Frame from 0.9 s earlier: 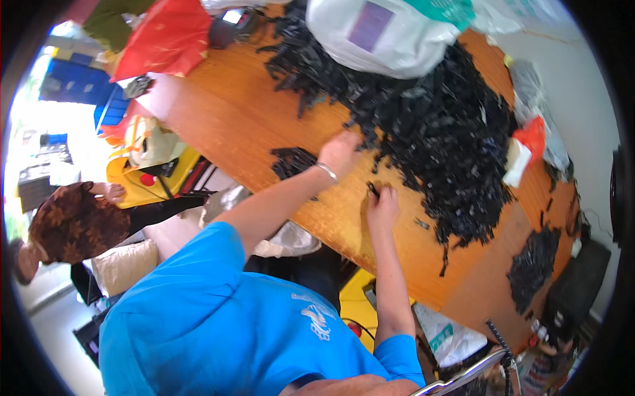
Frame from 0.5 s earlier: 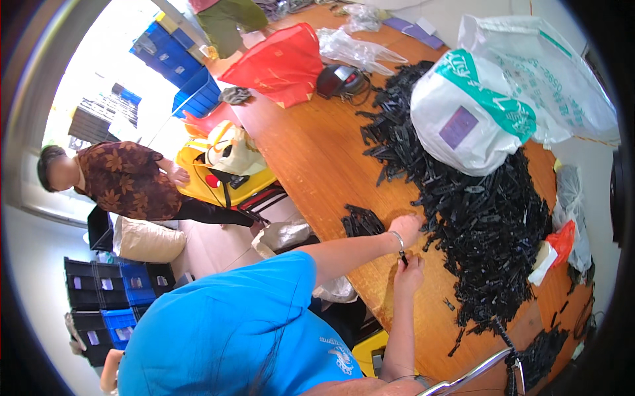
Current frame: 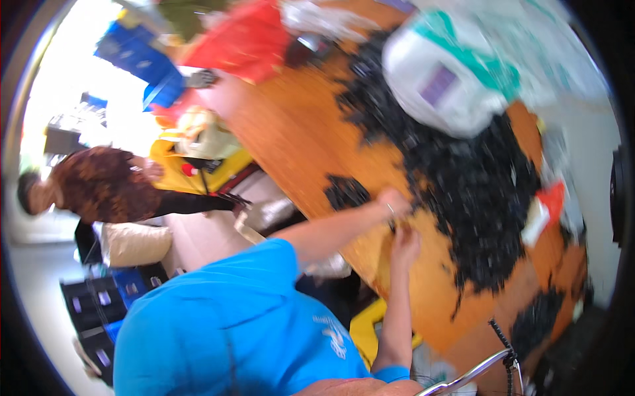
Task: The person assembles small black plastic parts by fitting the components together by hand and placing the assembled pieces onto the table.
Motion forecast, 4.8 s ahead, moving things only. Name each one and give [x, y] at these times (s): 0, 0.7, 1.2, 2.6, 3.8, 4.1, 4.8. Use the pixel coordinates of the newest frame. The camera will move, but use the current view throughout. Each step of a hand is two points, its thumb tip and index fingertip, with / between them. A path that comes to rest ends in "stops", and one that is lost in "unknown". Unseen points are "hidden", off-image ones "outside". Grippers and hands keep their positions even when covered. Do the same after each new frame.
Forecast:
small black plastic clip: [393, 227] [387, 234] [387, 230] [367, 219] hidden hidden hidden
long black plastic piece: hidden [385, 224] [386, 221] [362, 208] [360, 176] stops
small black plastic clip: hidden hidden hidden hidden [398, 226] [385, 211] [387, 222]
long black plastic piece: hidden hidden hidden hidden [413, 177] [412, 178] [386, 214]
left hand: [407, 207]/[402, 207] [379, 226]/[384, 218] [382, 218]/[383, 213] [359, 210]/[363, 204] [412, 186]/[407, 175] [405, 182]/[402, 174] [376, 216]/[380, 208]
right hand: [399, 227]/[404, 226] [384, 238]/[390, 239] [386, 231]/[393, 234] [365, 224]/[373, 223] [398, 231]/[402, 230] [390, 216]/[393, 214] [383, 225]/[387, 228]

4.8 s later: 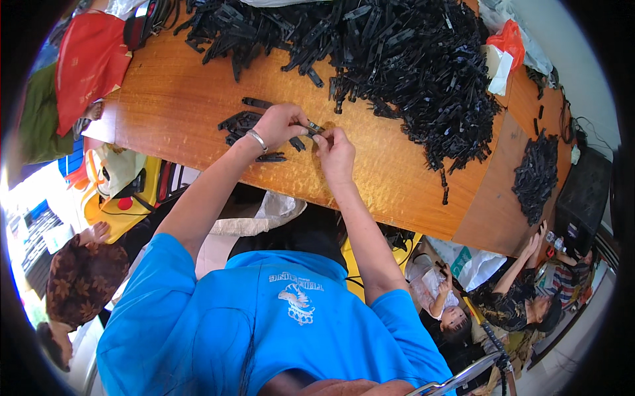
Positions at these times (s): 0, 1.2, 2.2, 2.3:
left hand: [301, 133]/[301, 123] [308, 135]/[303, 126] [306, 75]/[296, 70] [306, 76]/[296, 71]
right hand: [315, 138]/[322, 139] [314, 139]/[323, 138] [317, 126]/[320, 122] [314, 127]/[317, 123]

